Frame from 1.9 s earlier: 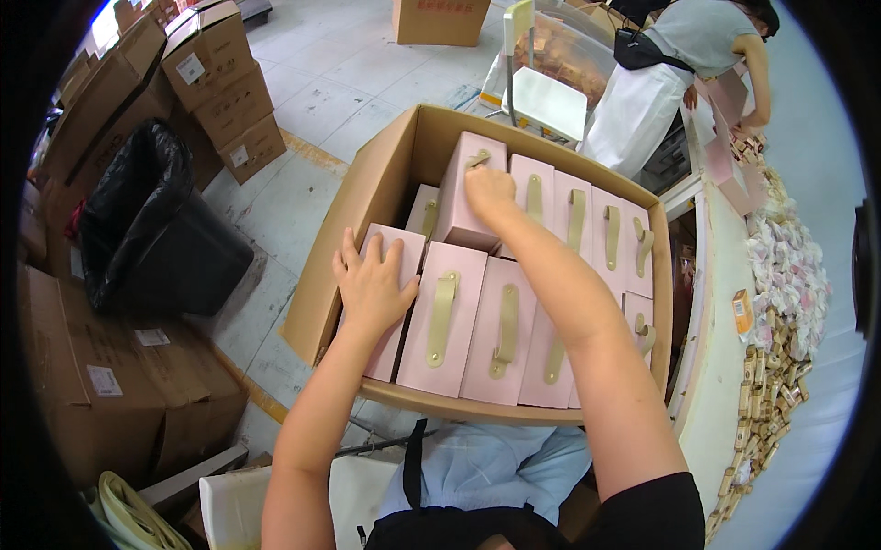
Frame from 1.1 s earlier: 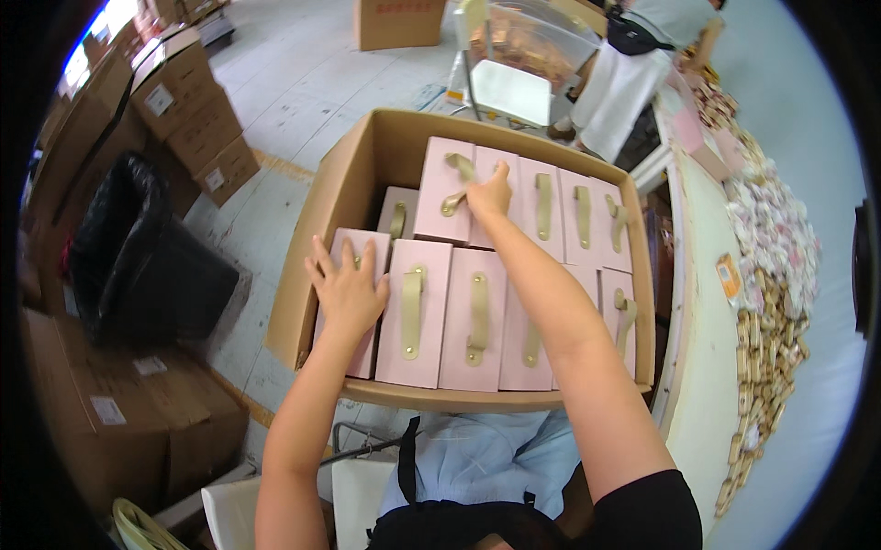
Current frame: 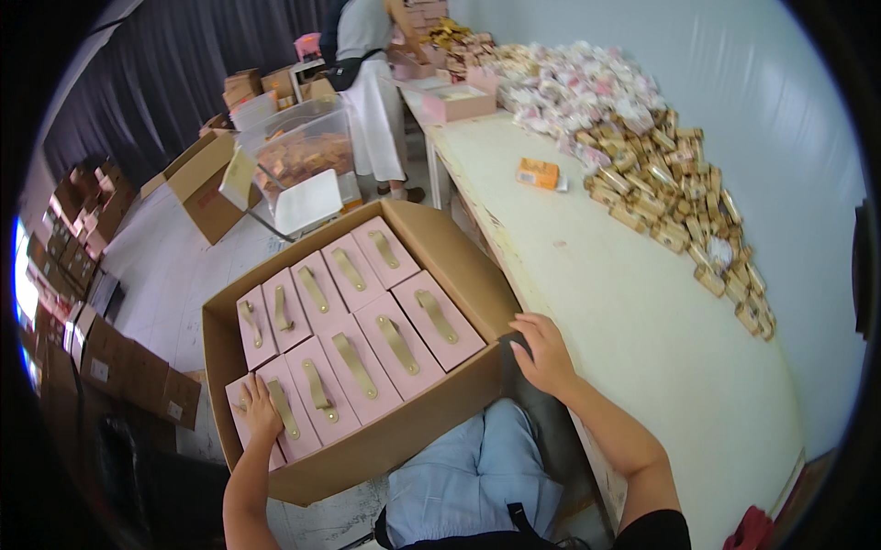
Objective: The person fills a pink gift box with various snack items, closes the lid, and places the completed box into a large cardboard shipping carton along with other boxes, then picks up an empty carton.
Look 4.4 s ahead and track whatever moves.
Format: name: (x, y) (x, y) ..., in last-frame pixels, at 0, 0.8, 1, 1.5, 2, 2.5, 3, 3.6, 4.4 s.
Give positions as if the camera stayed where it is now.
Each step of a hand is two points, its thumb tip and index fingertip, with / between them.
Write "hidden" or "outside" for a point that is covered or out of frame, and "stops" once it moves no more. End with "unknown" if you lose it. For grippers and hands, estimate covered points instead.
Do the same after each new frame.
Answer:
small orange snack box: (538, 173) (538, 173) (538, 173) (534, 171) (554, 181) (565, 342) (620, 384) (613, 395) (616, 396)
left hand: (271, 398)/(258, 379) (264, 400)/(253, 382) (243, 400)/(245, 390) (234, 407)/(241, 402) (232, 394)/(234, 391) (531, 373)/(537, 319) (607, 395)/(605, 354) (609, 404)/(626, 361) (607, 410)/(625, 363)
right hand: (515, 348)/(513, 327) (558, 277)/(565, 259) (557, 220)/(567, 206) (555, 181)/(558, 181) (575, 193)/(581, 176) (600, 350)/(601, 330) (637, 389)/(653, 376) (622, 383)/(635, 371) (628, 385)/(641, 387)

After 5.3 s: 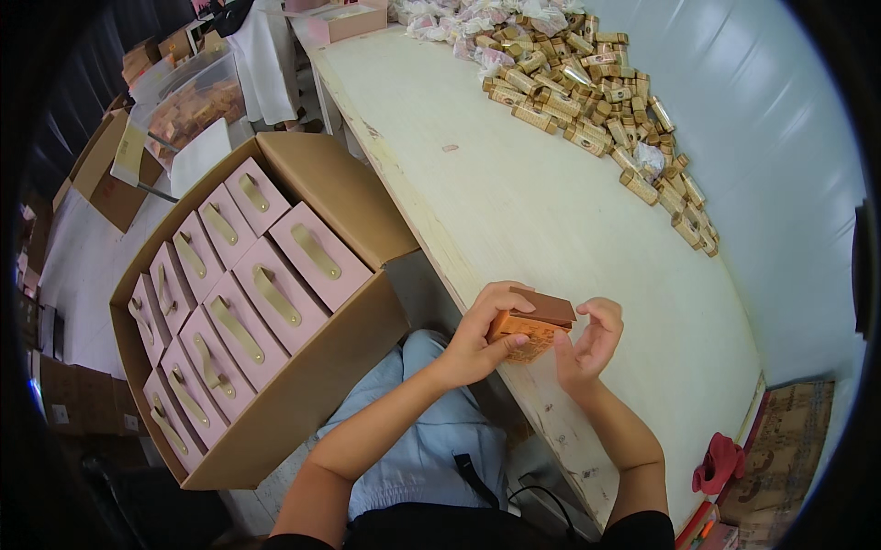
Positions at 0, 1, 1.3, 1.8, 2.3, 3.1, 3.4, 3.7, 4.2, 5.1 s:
small orange snack box: (531, 324) (515, 311) (515, 313) (512, 309) (502, 300) (376, 28) stops
slim gold snack box: (535, 117) (535, 117) (535, 117) (535, 117) (535, 117) (535, 117) (535, 117) (535, 117) (513, 108) (439, 81)
slim gold snack box: (508, 96) (508, 96) (508, 96) (508, 96) (508, 96) (508, 96) (508, 96) (508, 96) (471, 86) (401, 74)
slim gold snack box: (585, 139) (585, 139) (585, 139) (585, 139) (585, 139) (585, 139) (585, 139) (586, 136) (551, 123) (478, 85)
left hand: (524, 337)/(529, 307) (521, 323)/(518, 292) (519, 325)/(520, 297) (506, 300)/(501, 258) (373, 292)/(362, 247) (357, 329)/(352, 294) (357, 330)/(351, 295) (352, 332)/(347, 295) (357, 335)/(353, 298) (357, 337)/(351, 300)
right hand: (556, 325)/(582, 306) (553, 312)/(564, 302) (546, 318)/(559, 308) (521, 328)/(554, 268) (512, 295)/(501, 271) (515, 156)/(529, 135) (555, 159)/(571, 137) (578, 128)/(613, 137) (536, 128)/(570, 109) (463, 88)/(497, 70)

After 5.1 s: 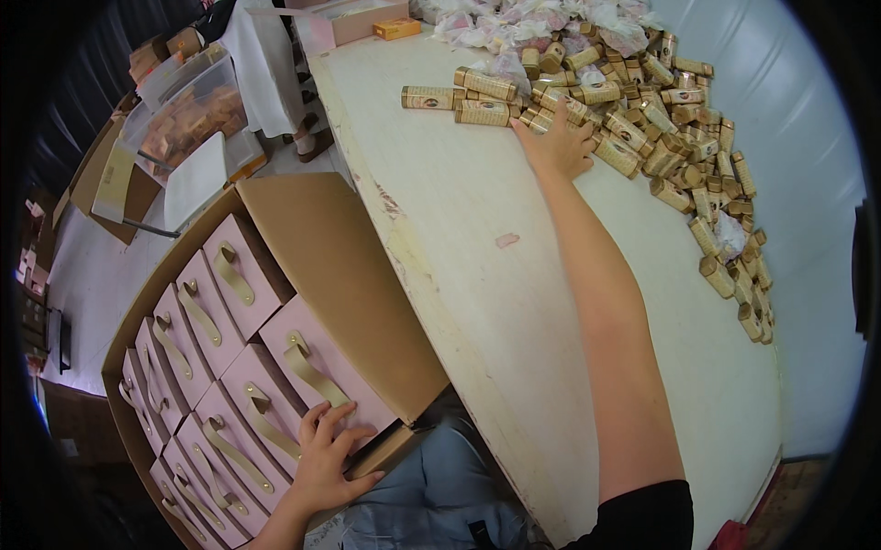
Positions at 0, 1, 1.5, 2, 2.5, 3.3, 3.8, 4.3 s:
slim gold snack box: (485, 113) (426, 94) (428, 78) hidden hidden hidden hidden hidden
slim gold snack box: (431, 99) (420, 60) stops
slim gold snack box: (538, 122) (457, 84) hidden hidden hidden hidden hidden hidden
left hand: (378, 476)/(369, 436) (382, 485)/(373, 443) (377, 478)/(371, 431) (384, 485)/(370, 435) (376, 482)/(375, 446) (382, 487)/(371, 442) (377, 449)/(367, 417) (378, 438)/(367, 411)
right hand: (517, 124)/(562, 101) (488, 81)/(511, 64) (422, 101)/(420, 90) (462, 73)/(454, 62) (451, 62)/(445, 50) (450, 91)/(452, 89) (527, 374)/(524, 366) (538, 458)/(536, 450)

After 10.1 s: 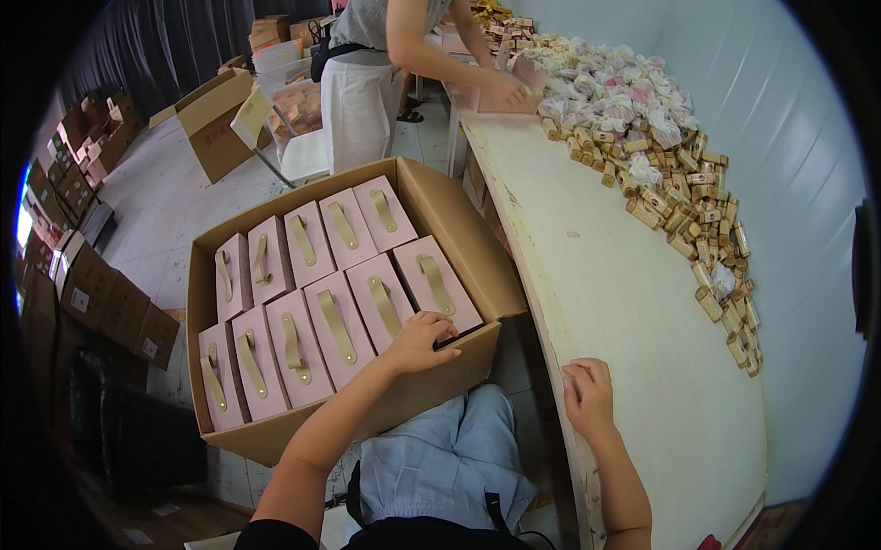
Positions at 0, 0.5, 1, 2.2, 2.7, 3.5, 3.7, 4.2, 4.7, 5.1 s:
pink gift box with beige handle: (231, 275) (231, 275) (231, 275) (231, 275) (231, 275) (259, 264) (259, 265) (248, 265) (246, 267) (238, 270)

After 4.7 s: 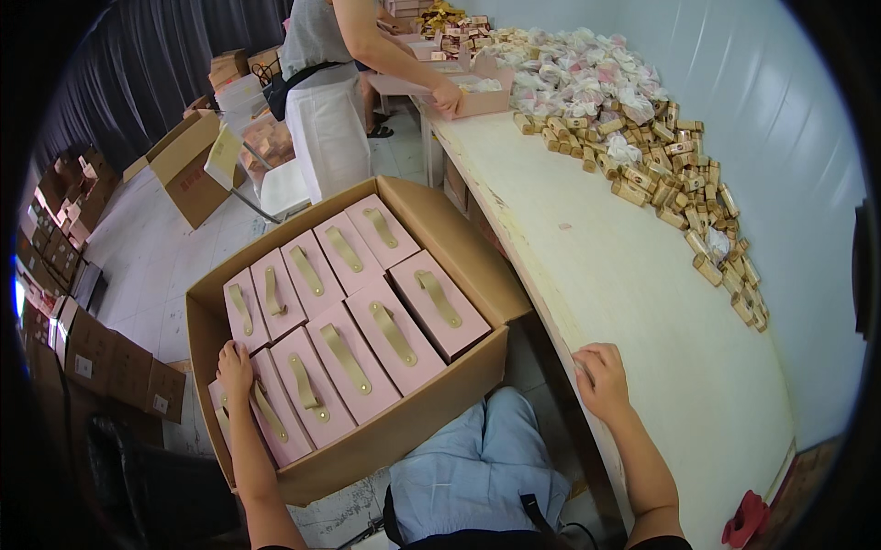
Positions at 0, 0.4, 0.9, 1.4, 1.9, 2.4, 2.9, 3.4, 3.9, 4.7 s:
pink gift box with scalloped flap: (471, 96) (471, 96) (471, 96) (471, 96) (471, 96) (471, 96) (471, 96) (576, 231) (602, 390) (587, 414)
right hand: (581, 371)/(578, 358) (582, 370)/(580, 360) (580, 373)/(577, 366) (580, 372)/(577, 367) (580, 373)/(576, 367) (581, 371)/(576, 364) (567, 275)/(572, 235) (605, 283)/(605, 265) (658, 452)/(660, 447) (654, 497)/(663, 475)

